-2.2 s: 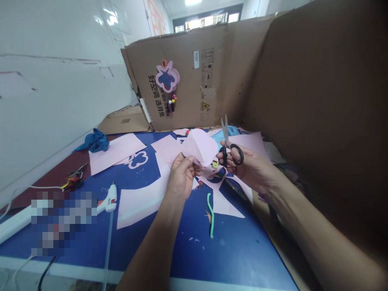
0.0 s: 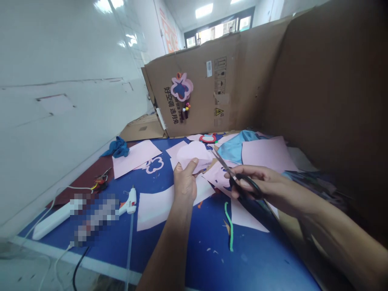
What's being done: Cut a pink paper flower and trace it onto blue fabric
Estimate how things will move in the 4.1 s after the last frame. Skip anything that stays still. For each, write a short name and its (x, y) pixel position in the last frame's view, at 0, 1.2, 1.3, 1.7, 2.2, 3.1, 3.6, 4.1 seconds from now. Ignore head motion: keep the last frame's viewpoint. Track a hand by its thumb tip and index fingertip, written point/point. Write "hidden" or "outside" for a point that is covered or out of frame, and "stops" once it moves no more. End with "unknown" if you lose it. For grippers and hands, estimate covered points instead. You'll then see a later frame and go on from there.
black-handled scissors: (235, 177) (230, 175) (231, 174) (228, 174) (228, 172) (227, 171) stops
right hand: (237, 181)/(227, 180) (235, 177)/(224, 182) (234, 177)/(223, 181) (232, 176)/(220, 179) (233, 176)/(221, 178) (232, 173)/(222, 178) (229, 175)/(218, 176) (229, 173)/(218, 176)

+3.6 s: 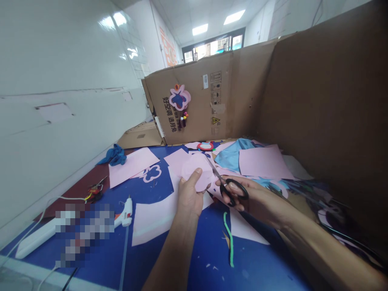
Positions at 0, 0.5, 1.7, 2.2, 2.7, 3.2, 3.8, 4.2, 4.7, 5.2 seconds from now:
right hand: (227, 185)/(217, 186) (227, 183)/(217, 186) (226, 185)/(217, 189) (226, 187)/(217, 188) (226, 186)/(218, 189) (226, 186)/(219, 189) (226, 187)/(220, 191) (225, 188)/(218, 190) (227, 189)/(220, 193) (226, 190)/(222, 194)

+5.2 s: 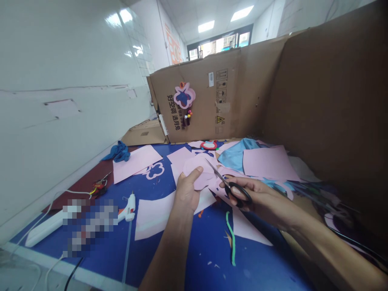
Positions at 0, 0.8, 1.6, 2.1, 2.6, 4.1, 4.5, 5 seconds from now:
black-handled scissors: (226, 182) (227, 182) (227, 183) (228, 184) (229, 186) (228, 185) (230, 185) (234, 187)
pink paper flower piece: (200, 171) (201, 172) (201, 173) (202, 174) (203, 174) (204, 175) (206, 176) (208, 179)
left hand: (205, 168)/(198, 159) (207, 168)/(200, 158) (207, 169)/(201, 159) (206, 171)/(201, 161) (206, 172)/(202, 162) (209, 172)/(206, 162) stops
right hand: (229, 189)/(225, 193) (229, 187)/(224, 191) (230, 190)/(224, 193) (231, 192)/(226, 196) (231, 193)/(223, 195) (231, 190)/(227, 197) (233, 192)/(228, 196) (238, 193)/(234, 200)

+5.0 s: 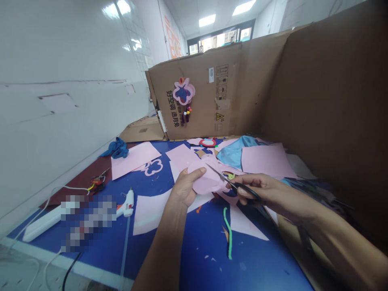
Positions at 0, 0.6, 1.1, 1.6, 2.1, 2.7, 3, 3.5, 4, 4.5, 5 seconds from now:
left hand: (207, 169)/(204, 161) (207, 168)/(204, 162) (208, 168)/(204, 162) (211, 169)/(207, 164) (212, 169)/(210, 165) (207, 169)/(201, 164) (208, 168)/(200, 163) (210, 168)/(202, 164) (213, 168)/(208, 167) stops
right hand: (236, 189)/(231, 196) (232, 187)/(228, 194) (233, 186)/(227, 190) (233, 182)/(233, 191) (234, 182)/(236, 191) (231, 190)/(224, 192) (231, 188)/(226, 192) (232, 185)/(232, 193) stops

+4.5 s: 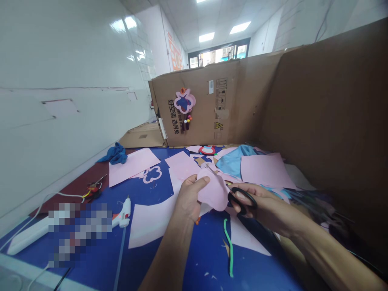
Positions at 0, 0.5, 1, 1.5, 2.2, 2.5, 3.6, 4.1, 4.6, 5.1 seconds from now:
pink paper flower piece: (212, 189) (212, 190) (210, 192) (210, 192) (210, 192) (209, 193) (207, 193) stops
right hand: (234, 194)/(235, 202) (234, 195)/(235, 203) (232, 199)/(228, 202) (231, 196)/(230, 204) (232, 198)/(227, 203) (231, 198)/(227, 203) (231, 200)/(227, 206) (230, 201)/(227, 206) stops

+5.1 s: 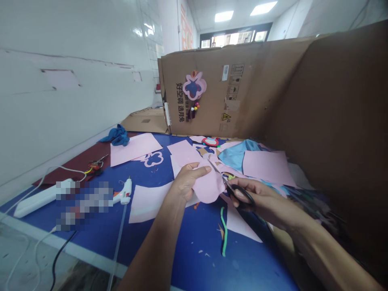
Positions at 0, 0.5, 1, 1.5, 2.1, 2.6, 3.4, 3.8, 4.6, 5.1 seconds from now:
left hand: (214, 169)/(211, 166) (215, 169)/(213, 169) (214, 170)/(212, 169) (213, 171)/(212, 169) (214, 171)/(213, 169) (214, 172)/(213, 170) (216, 174)/(213, 170) (218, 176)/(215, 172) stops
right hand: (233, 191)/(227, 194) (233, 191)/(227, 192) (233, 190)/(228, 193) (233, 192)/(228, 194) (233, 190)/(228, 191) (233, 191)/(229, 193) stops

